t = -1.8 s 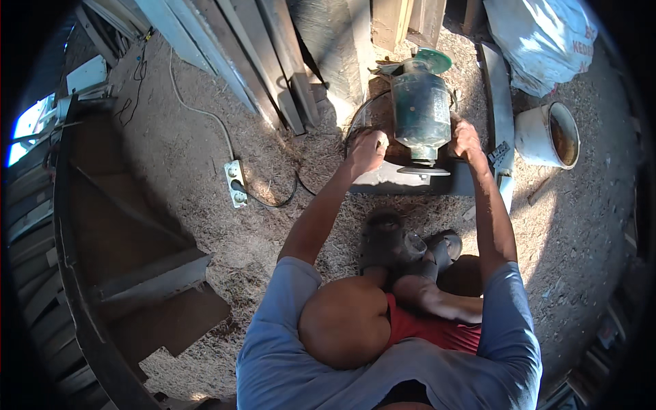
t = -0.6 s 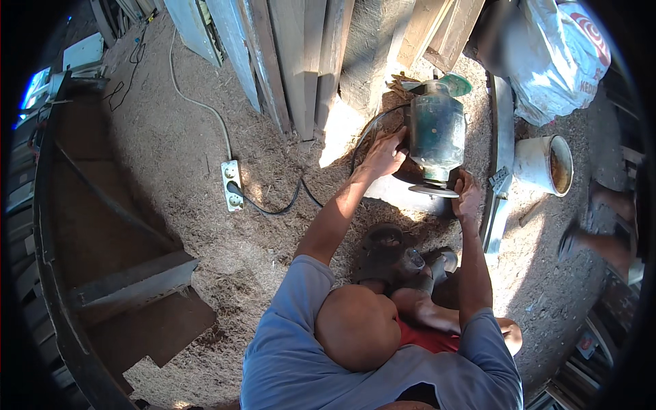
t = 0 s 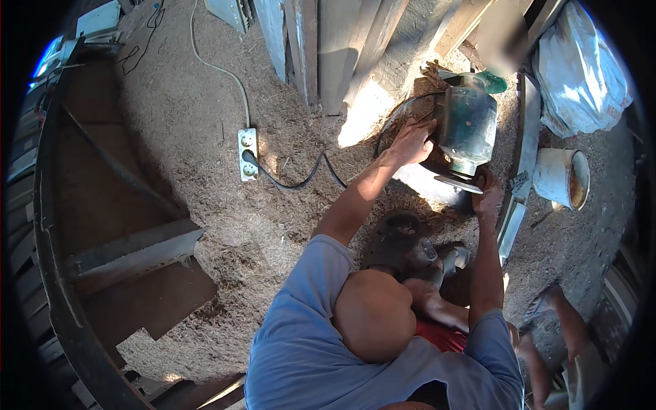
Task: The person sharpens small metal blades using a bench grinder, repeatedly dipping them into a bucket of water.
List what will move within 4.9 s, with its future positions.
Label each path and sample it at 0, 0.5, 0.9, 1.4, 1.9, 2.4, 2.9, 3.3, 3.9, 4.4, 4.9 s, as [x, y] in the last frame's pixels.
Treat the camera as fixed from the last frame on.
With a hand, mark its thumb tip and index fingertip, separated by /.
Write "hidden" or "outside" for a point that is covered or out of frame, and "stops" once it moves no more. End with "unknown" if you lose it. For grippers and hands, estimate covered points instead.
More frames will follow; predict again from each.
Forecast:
small slotted metal blade: [520, 180] [520, 180] [520, 180] [520, 180] [525, 184] [530, 188] [554, 190] [571, 193] [596, 197] [512, 221] [452, 246]
left hand: [429, 141]/[433, 120] [433, 140]/[433, 120] [425, 137]/[433, 118] [396, 148]/[404, 136] [377, 170]/[381, 158] [377, 172]/[381, 163] [367, 175]/[370, 167] [359, 187]/[360, 178] [377, 194]/[382, 184] [396, 230]/[400, 220] [443, 255]/[456, 243]
right hand: [481, 176]/[482, 170] [482, 176]/[483, 170] [483, 175]/[484, 168] [520, 201]/[525, 202] [512, 176]/[525, 182] [533, 181]/[530, 183] [561, 171]/[559, 168] [550, 171]/[549, 169] [582, 187]/[581, 183] [512, 211]/[517, 204] [457, 226]/[455, 227]

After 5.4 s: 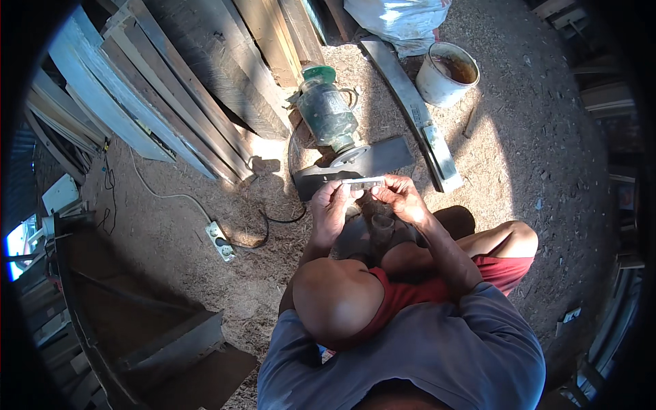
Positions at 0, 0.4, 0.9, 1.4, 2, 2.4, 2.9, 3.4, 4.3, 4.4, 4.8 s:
small slotted metal blade: [363, 181] [358, 196] [358, 198] [357, 194] [336, 206] [334, 207] [331, 183] [374, 179] [360, 187] [357, 188] [361, 192]
small slotted metal blade: [418, 113] [418, 113] [418, 113] [418, 113] [414, 122] [411, 130] [406, 140] [408, 173] [368, 184] [366, 187] [369, 192]
left hand: [344, 187]/[352, 184] [345, 189]/[351, 179] [352, 191]/[354, 192] [364, 212]/[351, 171] [335, 229]/[336, 188] [330, 229]/[334, 191] [328, 212]/[333, 163] [366, 206]/[380, 149] [345, 220]/[367, 156] [345, 220]/[369, 156] [350, 223]/[372, 160]
right hand: [374, 192]/[373, 195] [377, 197]/[369, 198] [368, 201]/[366, 202] [365, 199]/[362, 200] [406, 123]/[416, 120] [410, 124]/[416, 114] [406, 143]/[401, 135] [413, 174]/[411, 168] [385, 189]/[387, 188] [384, 190]/[387, 190] [383, 199]/[391, 199]

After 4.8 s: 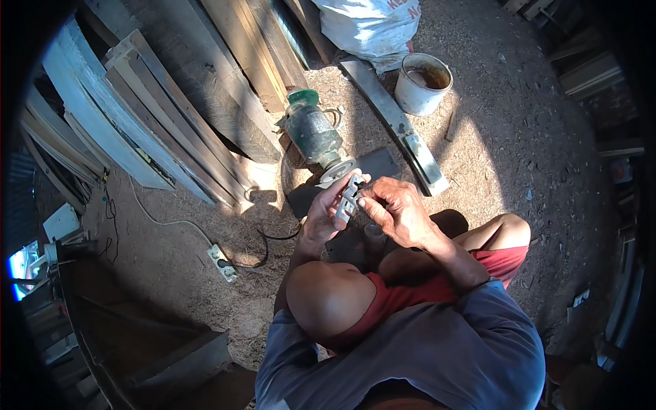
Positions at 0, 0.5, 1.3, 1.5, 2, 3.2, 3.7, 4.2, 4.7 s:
small slotted metal blade: [346, 199] [345, 196] [314, 181] [318, 181] [325, 195] [354, 209] [360, 158] [419, 142] [404, 145]
small slotted metal blade: [352, 196] [349, 200] [396, 183] [399, 182] [406, 174] [399, 123] stops
left hand: [338, 227]/[355, 170] [338, 225]/[352, 170] [323, 183]/[315, 164] [326, 182]/[316, 163] [306, 221]/[335, 167] [335, 199]/[344, 206] [333, 145]/[348, 150] [401, 136]/[400, 131] [372, 136]/[374, 139]
right hand: [366, 202]/[374, 201] [361, 216]/[364, 213] [401, 175]/[402, 180] [405, 173]/[405, 180] [412, 171]/[407, 166] [402, 124]/[405, 122] [378, 167]/[374, 163] [442, 151]/[436, 153] [433, 152]/[421, 152]

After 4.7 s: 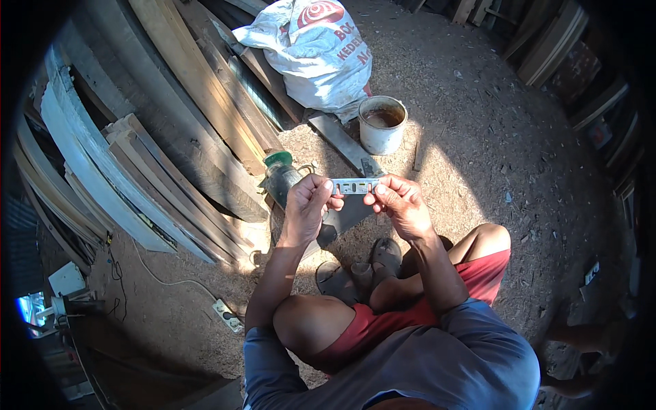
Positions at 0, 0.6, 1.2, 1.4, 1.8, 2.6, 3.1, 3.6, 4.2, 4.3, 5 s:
small slotted metal blade: [355, 187] [342, 198] [344, 198] [343, 196] [337, 205] [324, 219] [320, 218] [329, 214] [318, 223] [317, 227] [318, 214]
left hand: [328, 185]/[331, 187] [333, 188]/[334, 183] [338, 190]/[339, 189] [337, 190]/[339, 188] [323, 194]/[322, 186] [308, 215]/[328, 208] [319, 229]/[327, 206] [314, 201]/[314, 198] [299, 213]/[321, 205] [303, 220]/[322, 208] [297, 214]/[298, 211]
right hand: [380, 186]/[371, 189] [356, 218]/[356, 209] [354, 216]/[353, 206] [353, 214]/[352, 206] [352, 214]/[346, 210] [341, 222]/[333, 221] [336, 222]/[330, 221] [341, 221]/[340, 223] [334, 228]/[332, 229] [331, 231]/[328, 232] [346, 208]/[335, 212]

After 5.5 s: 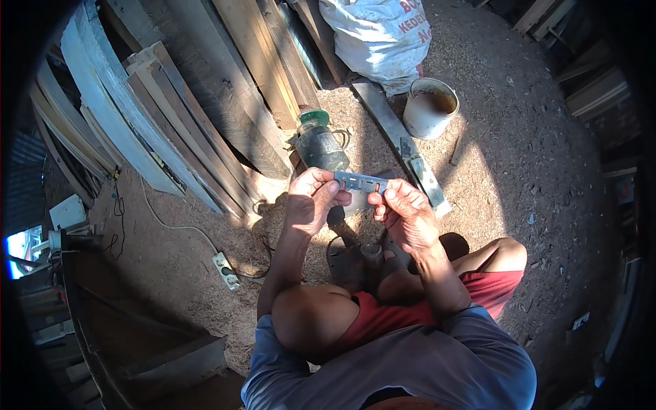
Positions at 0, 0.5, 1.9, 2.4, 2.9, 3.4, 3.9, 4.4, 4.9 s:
small slotted metal blade: [362, 183] [375, 182] [359, 196] [353, 227] [352, 206] [348, 203] [351, 200] stops
left hand: [333, 182]/[332, 179] [350, 189]/[346, 192] [351, 187]/[352, 186] [341, 238]/[341, 238] [343, 217]/[342, 218] [338, 210]/[336, 211] stops
right hand: [393, 190]/[383, 189] [408, 182]/[401, 183] [370, 212]/[370, 207] [366, 222]/[366, 227] [363, 202]/[363, 203] [358, 199]/[359, 199] stops

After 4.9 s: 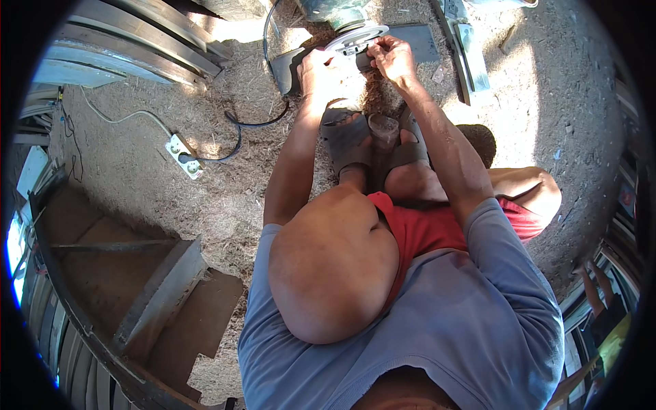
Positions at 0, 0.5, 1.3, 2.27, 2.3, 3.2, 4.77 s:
small slotted metal blade: [355, 46] [354, 47] [355, 44] [355, 45] [355, 45] [354, 47] [350, 97]
left hand: [342, 62]/[340, 60] [342, 62]/[335, 61] [342, 57]/[334, 59] [341, 56]/[333, 57] [341, 56]/[334, 57] [343, 59]/[330, 58] [325, 106]/[326, 101]
right hand: [371, 46]/[370, 46] [372, 44]/[370, 45] [374, 42]/[373, 45] [374, 43]/[373, 44] [374, 43]/[373, 44] [373, 43]/[372, 45] [377, 88]/[377, 95]

